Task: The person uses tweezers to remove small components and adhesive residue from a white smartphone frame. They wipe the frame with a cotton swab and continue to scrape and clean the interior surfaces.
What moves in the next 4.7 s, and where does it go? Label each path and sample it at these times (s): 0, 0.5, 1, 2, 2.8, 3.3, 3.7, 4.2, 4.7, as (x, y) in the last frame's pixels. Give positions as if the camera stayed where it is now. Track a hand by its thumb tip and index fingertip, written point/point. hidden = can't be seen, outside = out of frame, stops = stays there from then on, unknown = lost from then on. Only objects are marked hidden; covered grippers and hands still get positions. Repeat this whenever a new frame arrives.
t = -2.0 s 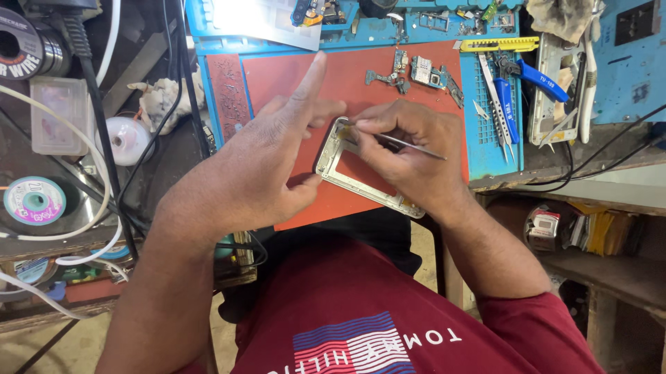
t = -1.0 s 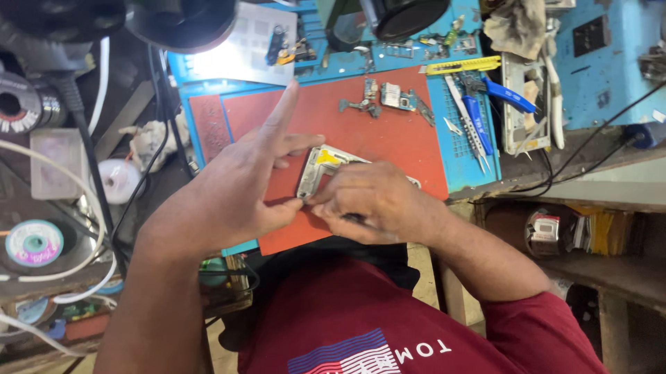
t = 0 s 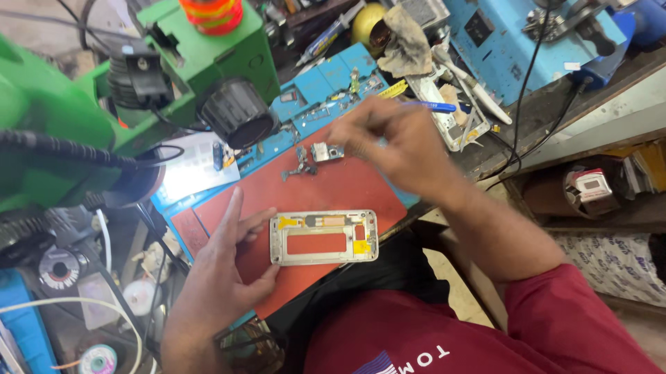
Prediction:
white smartphone frame: (324, 237) (340, 224) (337, 225) (341, 220) stops
thin metal scraping tool: (349, 214) (374, 196) (337, 216) (331, 244) (405, 191) (319, 241) (387, 191) (410, 185) (415, 196)
left hand: (278, 268)/(232, 186) (311, 278)/(263, 210) (316, 272)/(235, 211) (322, 271)/(230, 206) (324, 268)/(235, 209) (328, 267)/(233, 203) (327, 267)/(236, 205) (329, 264)/(238, 205) (329, 268)/(247, 206)
right hand: (340, 134)/(340, 135) (336, 210)/(331, 208) (313, 231)/(309, 220) (305, 240)/(309, 230) (371, 179)/(382, 179) (301, 238)/(305, 234) (357, 186)/(365, 184) (382, 174)/(392, 173) (382, 178)/(393, 180)

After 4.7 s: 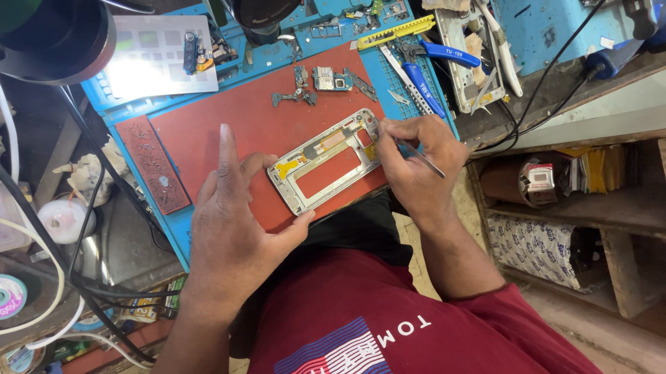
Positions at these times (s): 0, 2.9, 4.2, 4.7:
left hand: (307, 215)/(222, 124) (299, 212)/(231, 125) (285, 219)/(224, 133) (284, 219)/(222, 135)
right hand: (383, 126)/(394, 130) outside unknown

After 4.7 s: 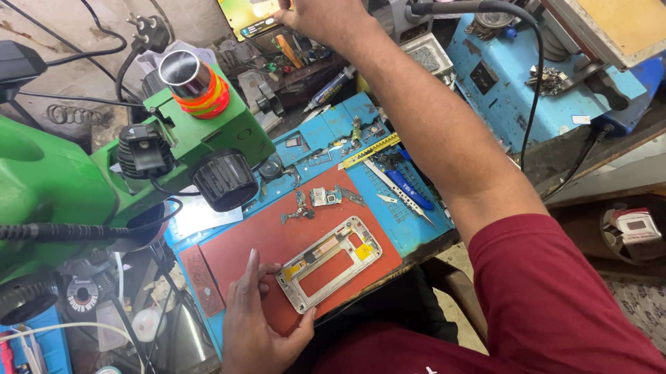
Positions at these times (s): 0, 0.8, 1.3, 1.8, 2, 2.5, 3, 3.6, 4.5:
white smartphone frame: (329, 265) (328, 264) (329, 263) (329, 267) (328, 269) (321, 274) stops
thin metal scraping tool: hidden hidden hidden hidden hidden (402, 258) (352, 250) (340, 293) (331, 287)
left hand: (308, 312)/(250, 250) (307, 310)/(249, 249) (311, 309)/(252, 248) (314, 307)/(252, 250) (317, 308)/(254, 250) (315, 328)/(222, 268) (320, 327)/(246, 263) (325, 326)/(226, 269) (320, 319)/(221, 270)

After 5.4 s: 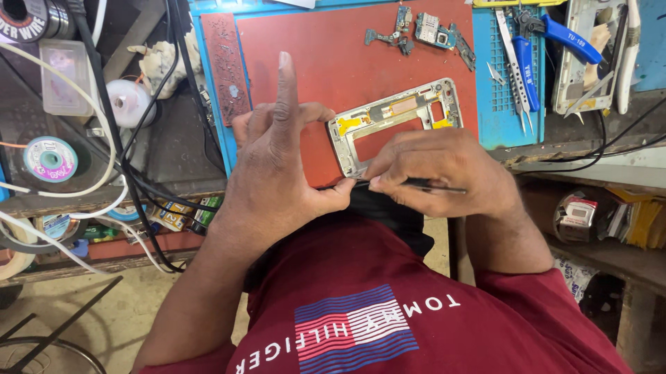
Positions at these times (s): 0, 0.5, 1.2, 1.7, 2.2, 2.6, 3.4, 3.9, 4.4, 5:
white smartphone frame: (395, 131) (395, 129) (393, 128) (396, 129) (392, 129) (393, 129) (397, 130) (399, 159) (402, 219) (358, 168)
thin metal scraping tool: (411, 186) (392, 125) (391, 117) (386, 149) (480, 124) (487, 117) (561, 184) (435, 197) (481, 246) (486, 183)
left hand: (352, 184)/(283, 60) (351, 185)/(286, 58) (357, 185)/(281, 56) (352, 186)/(281, 62) (351, 187)/(290, 66) (350, 181)/(288, 64) (316, 186)/(309, 170) (372, 212)/(363, 119) (258, 228)/(252, 219) (298, 190)/(288, 159)
right hand: (380, 194)/(382, 185) (356, 137)/(362, 127) (352, 125)/(357, 117) (356, 132)/(367, 124) (438, 102)/(452, 102) (457, 90)/(471, 100) (535, 160)/(511, 150) (440, 180)/(430, 166) (425, 233)/(429, 229) (458, 185)/(453, 164)

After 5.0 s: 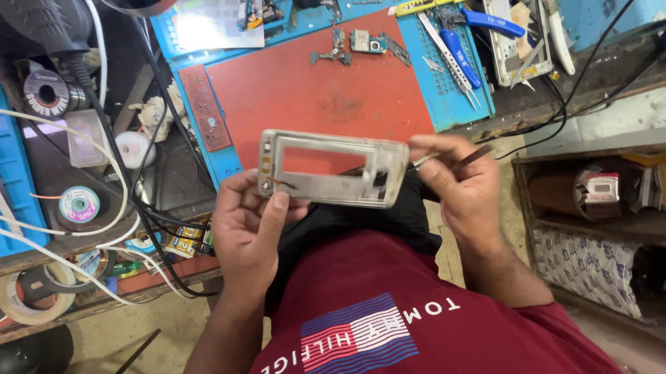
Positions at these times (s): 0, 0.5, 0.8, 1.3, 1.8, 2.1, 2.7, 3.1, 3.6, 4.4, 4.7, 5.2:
white smartphone frame: (333, 169) (342, 141) (343, 135) (344, 127) (341, 125) (337, 125) (336, 126) (336, 126) (338, 125) (347, 128) stops
thin metal scraping tool: (450, 159) (478, 171) (420, 166) (362, 150) (350, 150) (360, 163) (379, 174) (352, 139) (350, 125) (435, 76) (436, 75) (447, 100)
left hand: (281, 197)/(269, 173) (307, 224)/(267, 186) (327, 192)/(256, 110) (332, 193)/(234, 103) (334, 187)/(233, 102) (334, 185)/(222, 95) (328, 183)/(223, 98) (330, 185)/(221, 100) (335, 188)/(255, 115) (331, 188)/(312, 160) (345, 183)/(313, 161) (348, 177)/(309, 121)
right hand: (425, 167)/(417, 149) (483, 161)/(453, 161) (393, 161)/(395, 147) (328, 148)/(329, 135) (319, 149)/(312, 140) (331, 170)/(324, 160) (349, 188)/(343, 178) (314, 146)/(318, 137) (315, 132)/(323, 130) (394, 74)/(405, 76) (397, 73)/(409, 75) (413, 85)/(426, 90)

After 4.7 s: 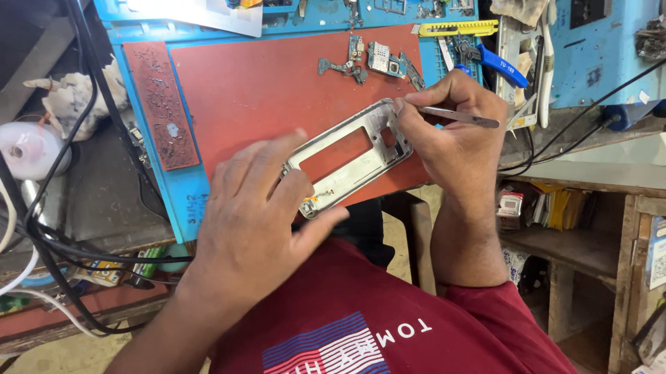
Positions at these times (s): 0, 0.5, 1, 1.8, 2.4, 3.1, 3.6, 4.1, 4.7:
thin metal scraping tool: (444, 113) (448, 141) (436, 170) (429, 190) (428, 197) (424, 155) (425, 142) (350, 157) (354, 147)
left hand: (335, 220)/(302, 191) (336, 210)/(303, 143) (333, 212)/(305, 147) (331, 210)/(302, 153) (328, 214)/(303, 165) (331, 211)/(301, 146) (332, 231)/(272, 136) (327, 221)/(256, 131) (328, 221)/(248, 125)
right hand: (403, 100)/(415, 105) (416, 116)/(428, 124) (410, 140)/(421, 148) (409, 161)/(418, 168) (405, 159)/(413, 164) (395, 122)/(406, 123) (388, 134)/(396, 120) (309, 165)/(309, 152) (309, 155)/(313, 144)

